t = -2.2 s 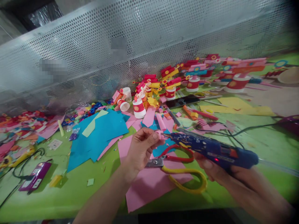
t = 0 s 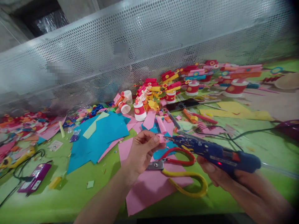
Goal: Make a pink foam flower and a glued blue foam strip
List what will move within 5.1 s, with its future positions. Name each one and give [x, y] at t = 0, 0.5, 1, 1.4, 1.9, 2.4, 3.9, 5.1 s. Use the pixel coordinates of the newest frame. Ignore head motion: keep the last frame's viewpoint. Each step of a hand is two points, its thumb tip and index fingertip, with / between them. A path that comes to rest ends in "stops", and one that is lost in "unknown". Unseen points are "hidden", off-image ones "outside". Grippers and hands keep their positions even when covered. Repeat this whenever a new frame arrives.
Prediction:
blue hot glue gun: [215, 154] [219, 155] [259, 148] [255, 133] [243, 127] [246, 129] [244, 131] [244, 131]
small pink foam flower piece: [161, 138] [162, 138] [161, 137] [162, 140] [163, 145] [163, 140] [173, 149] [170, 144]
left hand: [159, 137]/[155, 139] [159, 137]/[156, 140] [158, 137]/[154, 139] [160, 138]/[154, 140] [159, 144]/[155, 145] [160, 140]/[155, 138] [178, 157]/[169, 149] [172, 145]/[169, 145]
right hand: [201, 167]/[196, 167] [200, 169]/[197, 168] [251, 159]/[245, 147] [271, 140]/[255, 128] [264, 131]/[246, 123] [241, 132]/[240, 126] [173, 147]/[177, 147] [171, 148]/[174, 151]

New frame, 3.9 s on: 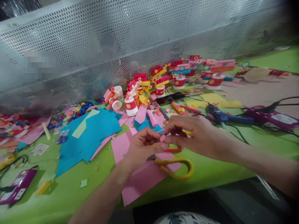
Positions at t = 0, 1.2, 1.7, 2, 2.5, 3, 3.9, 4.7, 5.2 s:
small pink foam flower piece: [163, 138] [160, 134] [158, 132] [158, 132] [159, 120] [165, 120] [164, 121] stops
left hand: [167, 145]/[160, 139] [162, 135]/[159, 135] [157, 132]/[156, 132] [158, 134]/[156, 134] [153, 131]/[150, 119] [139, 121]/[141, 117] [142, 120]/[140, 125] [147, 123]/[148, 122] [145, 122]/[149, 122]
right hand: [163, 136]/[167, 136] [161, 137]/[164, 140] [157, 136]/[161, 137] [157, 137]/[160, 138] [159, 119]/[162, 124] [165, 118]/[166, 123] [163, 120]/[165, 125] stops

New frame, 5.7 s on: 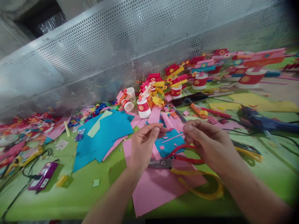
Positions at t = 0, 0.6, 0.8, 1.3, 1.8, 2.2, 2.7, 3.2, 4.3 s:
small pink foam flower piece: [183, 128] [183, 128] [183, 128] [179, 129] [174, 133] [171, 132] [170, 131] [170, 133] [168, 137]
left hand: [159, 127]/[164, 124] [166, 131]/[161, 134] [166, 135]/[165, 134] [164, 137]/[173, 130] [176, 138]/[173, 130] [172, 135]/[167, 130] [167, 131]/[166, 128] [166, 131]/[167, 127] [168, 131]/[169, 138]
right hand: [184, 126]/[185, 131] [183, 126]/[184, 131] [184, 126]/[184, 130] [180, 129]/[181, 131] [177, 136]/[177, 133] [174, 140]/[172, 134] [177, 137]/[174, 126] [173, 137]/[169, 129] [174, 141]/[173, 135]

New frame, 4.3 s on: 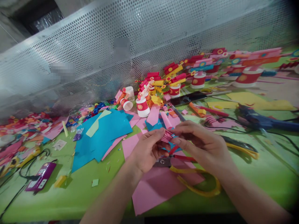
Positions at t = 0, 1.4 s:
left hand: [167, 129]/[168, 137] [171, 137]/[169, 133]
right hand: [173, 139]/[172, 133] [230, 151]/[223, 147]

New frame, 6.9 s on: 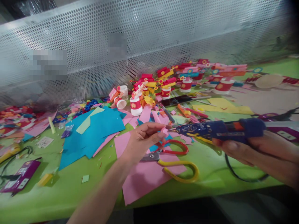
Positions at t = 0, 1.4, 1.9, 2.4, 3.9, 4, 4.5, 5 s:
blue hot glue gun: hidden hidden hidden [238, 118] [225, 122] stops

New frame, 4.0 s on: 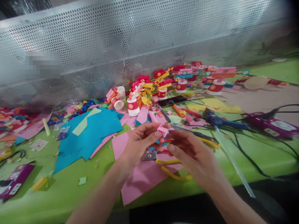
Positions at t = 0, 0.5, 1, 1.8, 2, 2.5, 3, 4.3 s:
left hand: [162, 133]/[161, 127] [162, 134]/[163, 126] [157, 130]/[158, 126] [155, 133]/[158, 124] [154, 135]/[160, 128] [156, 136]/[159, 136] [156, 135]/[160, 135] [161, 134]/[156, 130]
right hand: [169, 145]/[168, 134] [163, 135]/[163, 130] [159, 137]/[161, 131] [158, 138]/[160, 132] [159, 138]/[160, 133] [160, 137]/[160, 132] [162, 135]/[164, 129] [161, 135]/[163, 127]

